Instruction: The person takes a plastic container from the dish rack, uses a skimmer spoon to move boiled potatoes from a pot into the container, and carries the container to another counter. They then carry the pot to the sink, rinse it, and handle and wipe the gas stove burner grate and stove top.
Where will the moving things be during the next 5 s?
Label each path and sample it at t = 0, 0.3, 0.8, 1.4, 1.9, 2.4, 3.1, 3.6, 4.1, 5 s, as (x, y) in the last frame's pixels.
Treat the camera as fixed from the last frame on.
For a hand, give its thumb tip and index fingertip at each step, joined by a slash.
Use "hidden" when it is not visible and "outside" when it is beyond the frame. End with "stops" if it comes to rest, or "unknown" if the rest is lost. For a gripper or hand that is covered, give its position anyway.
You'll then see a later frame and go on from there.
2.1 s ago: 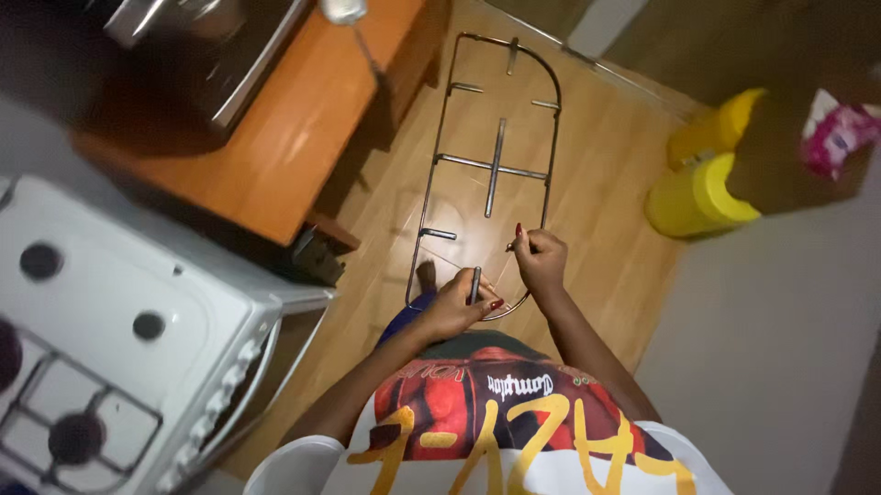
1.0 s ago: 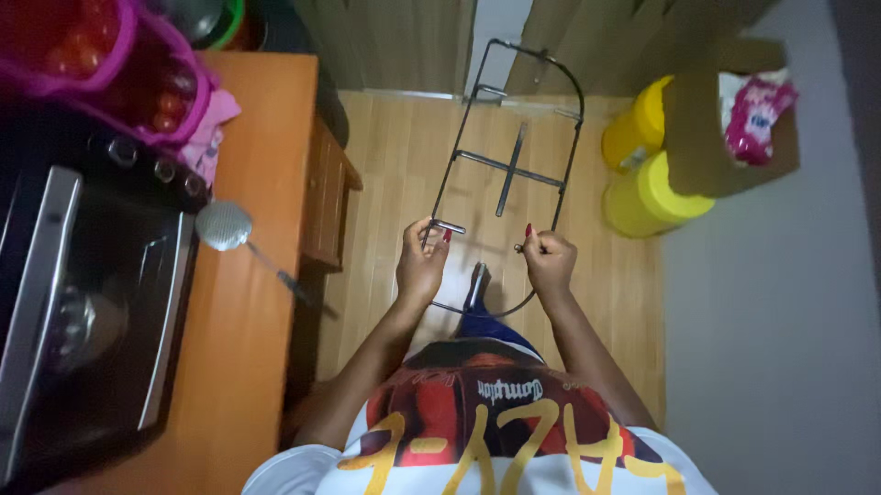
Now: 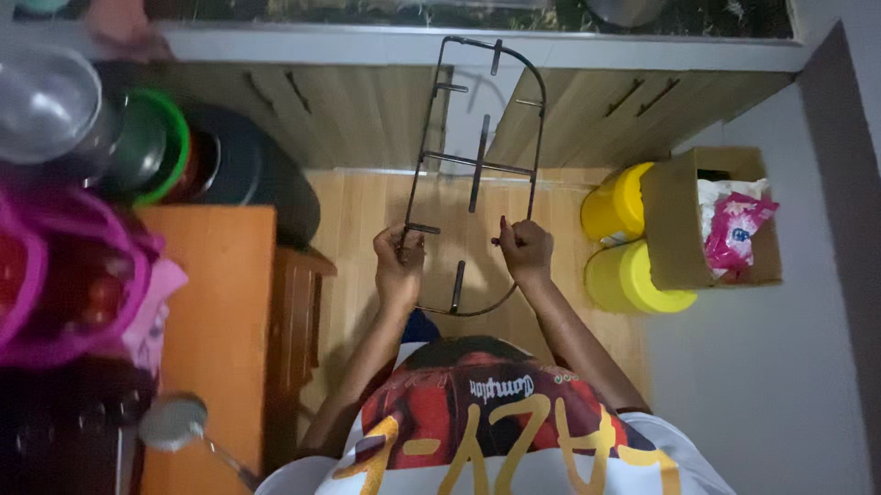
black stove grate with central cross: (478, 168) (466, 108) (455, 63) outside outside outside outside outside outside hidden
left hand: (418, 246)/(400, 231) (394, 164)/(387, 154) (381, 101)/(368, 99) outside outside outside outside outside (509, 73)/(519, 66) (488, 315)/(493, 323)
right hand: (501, 221)/(511, 248) (478, 151)/(485, 177) (456, 91)/(458, 111) outside outside outside outside outside (518, 104)/(517, 105) (477, 328)/(480, 327)

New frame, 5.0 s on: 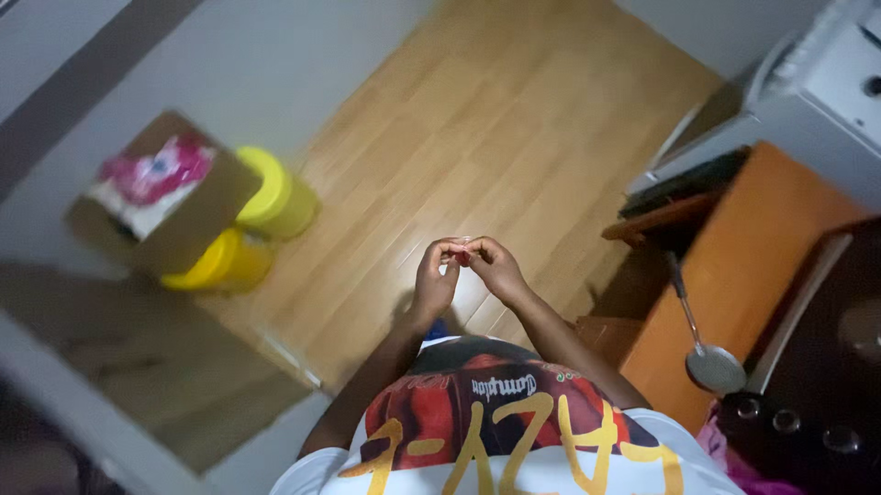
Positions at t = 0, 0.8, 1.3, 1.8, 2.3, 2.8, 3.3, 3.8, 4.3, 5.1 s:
left hand: (456, 257)/(458, 248) (564, 129)/(570, 120) (666, 42)/(667, 44) outside outside outside outside outside outside outside
right hand: (466, 254)/(463, 253) (569, 139)/(565, 139) (658, 70)/(659, 68) outside outside outside outside outside outside outside

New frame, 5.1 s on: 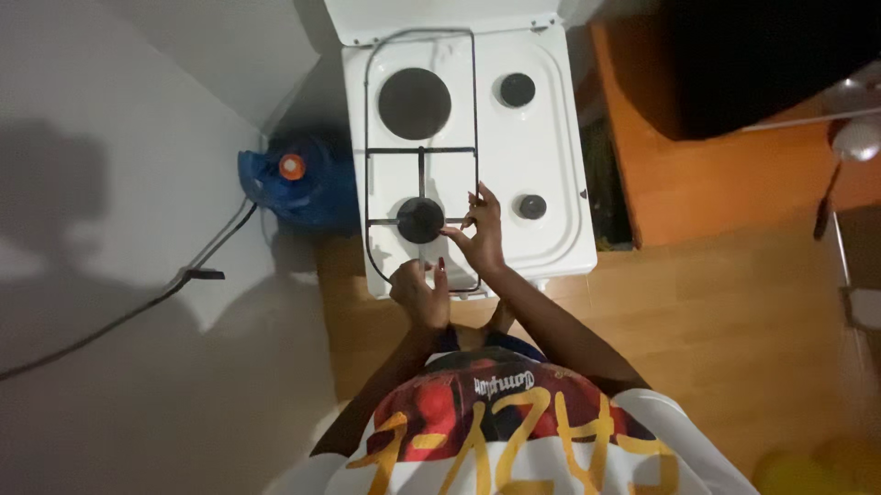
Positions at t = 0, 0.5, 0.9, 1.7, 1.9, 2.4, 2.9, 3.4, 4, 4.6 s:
black stove grate with one open half: (421, 155) (540, 178) (706, 273) (869, 435) outside outside outside outside outside outside
left hand: (441, 269)/(426, 263) (520, 300)/(511, 285) (658, 384)/(661, 369) (815, 466)/(820, 455) (867, 456)/(872, 447) outside outside outside outside outside
right hand: (444, 229)/(467, 218) (559, 257)/(566, 260) (710, 353)/(717, 363) (842, 472)/(842, 484) outside outside outside outside outside outside

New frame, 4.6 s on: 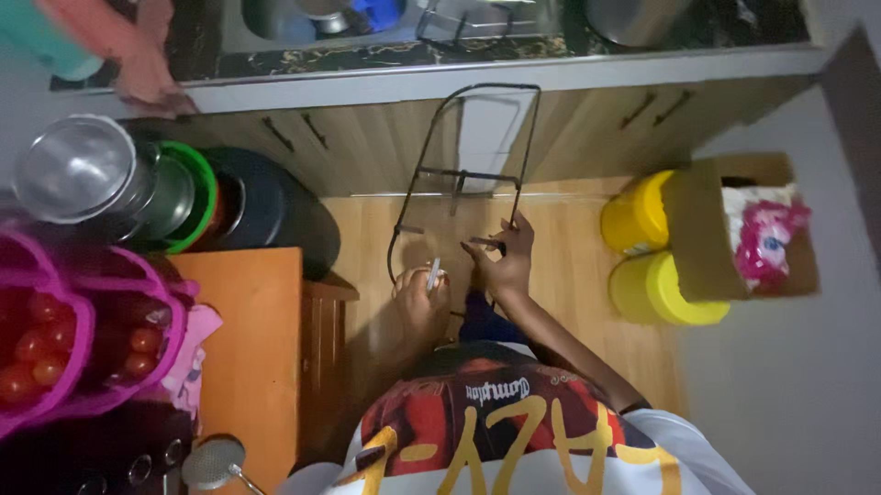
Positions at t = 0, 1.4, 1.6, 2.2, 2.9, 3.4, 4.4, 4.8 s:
black stove grate with one open half: (464, 188) (475, 15) (482, 12) (487, 15) (482, 9) (482, 4) (482, 4) hidden
left hand: (445, 281)/(435, 273) (430, 11)/outside (432, 14)/outside (444, 23)/(436, 3) (447, 12)/outside (499, 60)/(507, 37) (579, 344)/(602, 343) (567, 473)/(583, 487)
right hand: (466, 245)/(494, 228) outside outside outside outside (500, 79)/(512, 71) (575, 359)/(579, 363) (556, 485)/(561, 494)

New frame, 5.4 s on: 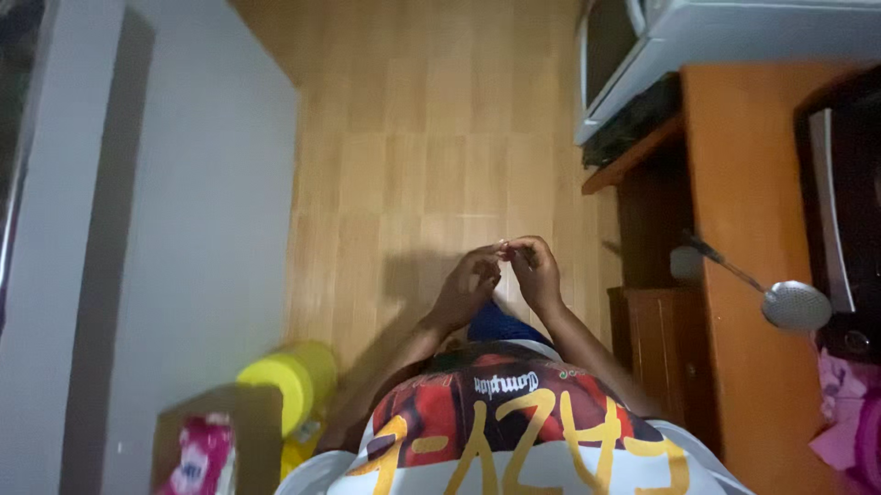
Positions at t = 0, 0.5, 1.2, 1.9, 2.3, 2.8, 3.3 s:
left hand: (496, 278)/(497, 258) (500, 199)/(507, 179) (509, 32)/(524, 7) outside outside outside outside
right hand: (511, 252)/(511, 248) (517, 186)/(521, 180) (524, 28)/(530, 22) outside outside outside outside

